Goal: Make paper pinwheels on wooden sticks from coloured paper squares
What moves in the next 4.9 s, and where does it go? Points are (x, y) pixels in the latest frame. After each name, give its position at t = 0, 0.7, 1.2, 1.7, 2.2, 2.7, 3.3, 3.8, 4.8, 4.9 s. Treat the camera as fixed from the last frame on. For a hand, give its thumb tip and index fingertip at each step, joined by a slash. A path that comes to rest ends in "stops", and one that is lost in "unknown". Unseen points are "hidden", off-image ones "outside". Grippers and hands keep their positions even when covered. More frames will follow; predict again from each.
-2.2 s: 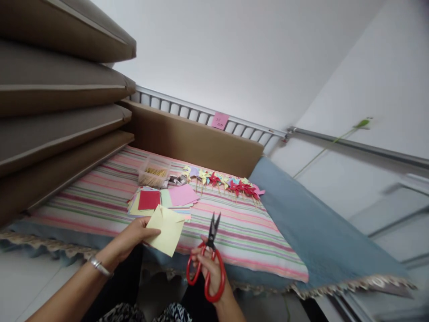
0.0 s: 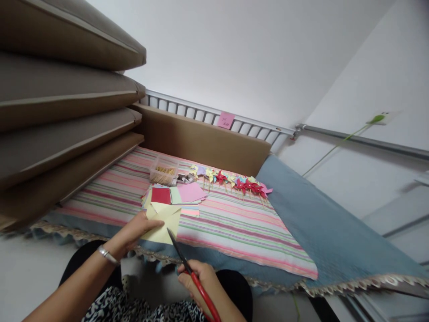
pale yellow paper square: (162, 223) (163, 223) (163, 223) (167, 245) (177, 231) (160, 222) (163, 225) (165, 225) (166, 236) (172, 244)
red-handled scissors: (190, 273) (190, 272) (189, 273) (205, 244) (202, 232) (195, 266) (193, 274) (194, 271) (217, 261) (214, 250)
left hand: (167, 223)/(169, 217) (168, 223)/(170, 218) (168, 223)/(170, 217) (168, 244)/(173, 241) (172, 227)/(175, 226) (163, 222)/(164, 219) (167, 225)/(169, 221) (170, 225)/(171, 220) (167, 234)/(170, 231) (173, 243)/(177, 239)
right hand: (178, 276)/(176, 274) (177, 275)/(176, 273) (177, 279)/(177, 278) (193, 250)/(194, 231) (189, 231)/(194, 220) (182, 265)/(181, 255) (181, 278)/(178, 275) (181, 275)/(179, 275) (205, 264)/(202, 244) (200, 254)/(201, 234)

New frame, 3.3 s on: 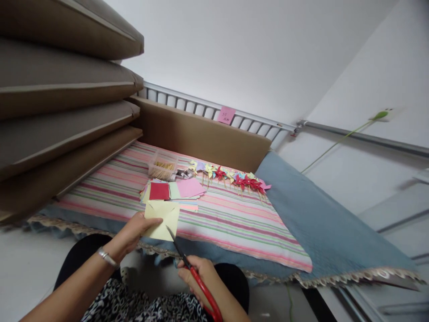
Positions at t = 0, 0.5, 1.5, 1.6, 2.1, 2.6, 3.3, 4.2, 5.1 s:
pale yellow paper square: (161, 220) (163, 219) (164, 231) (169, 239) (174, 227) (158, 221) (162, 224) stops
red-handled scissors: (190, 268) (192, 266) (215, 254) (211, 242) (199, 232) (195, 270) (194, 275) stops
left hand: (165, 220)/(167, 216) (168, 220)/(169, 215) (165, 229)/(168, 226) (171, 237)/(175, 234) (170, 226)/(175, 223) (162, 222)/(162, 219) (166, 226)/(167, 222) stops
right hand: (178, 271)/(176, 269) (178, 269)/(177, 268) (203, 258)/(200, 239) (198, 248)/(199, 229) (187, 230)/(194, 219) (180, 269)/(180, 260) (179, 280)/(178, 275) (178, 280)/(178, 275) (179, 276)/(178, 276)

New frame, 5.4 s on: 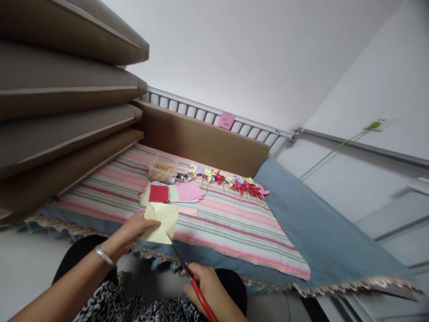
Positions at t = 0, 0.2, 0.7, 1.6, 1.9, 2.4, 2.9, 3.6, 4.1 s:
pale yellow paper square: (160, 223) (159, 228) (173, 237) (161, 224) (162, 225) (164, 225) (162, 224) (170, 255) (173, 236)
red-handled scissors: (191, 278) (207, 268) (200, 234) (192, 278) (191, 278) (191, 277) (192, 281) (197, 242) (198, 240)
left hand: (163, 224)/(165, 220) (161, 229)/(164, 226) (171, 230)/(175, 229) (164, 223)/(163, 221) (164, 223)/(165, 220) (166, 224)/(167, 221) (165, 223)/(165, 220) (172, 247)/(175, 246) (167, 229)/(169, 226)
right hand: (188, 288)/(180, 279) (201, 276)/(193, 253) (186, 235)/(189, 220) (178, 277)/(177, 281) (176, 278)/(175, 282) (177, 277)/(177, 282) (182, 287)/(179, 287) (185, 244)/(186, 227) (188, 233)/(194, 224)

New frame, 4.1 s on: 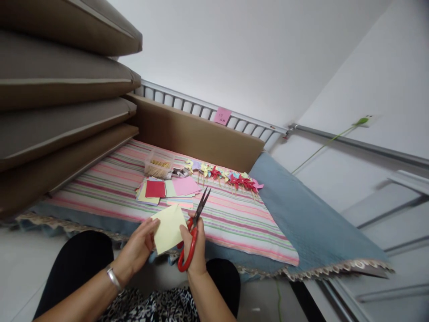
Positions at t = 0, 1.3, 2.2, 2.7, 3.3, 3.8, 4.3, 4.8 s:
pale yellow paper square: (169, 228) (158, 220) (160, 220) (167, 196) (172, 179) (181, 175) (183, 184) (179, 177)
red-handled scissors: (193, 230) (191, 268) (191, 267) (216, 230) (231, 208) (227, 206) stops
right hand: (183, 225)/(189, 216) (175, 271)/(175, 268) (176, 271)/(175, 270) unknown

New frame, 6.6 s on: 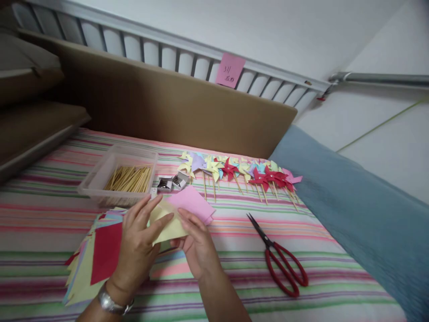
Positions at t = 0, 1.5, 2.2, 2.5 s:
pale yellow paper square: (166, 222) (168, 219) (153, 214) (158, 214)
left hand: (154, 227)/(171, 215) (172, 219)/(171, 215) (159, 214)/(158, 210) (163, 215)/(164, 215)
right hand: (188, 214)/(181, 209) (181, 225)/(176, 206) (164, 237)/(153, 240) (164, 233)/(160, 238)

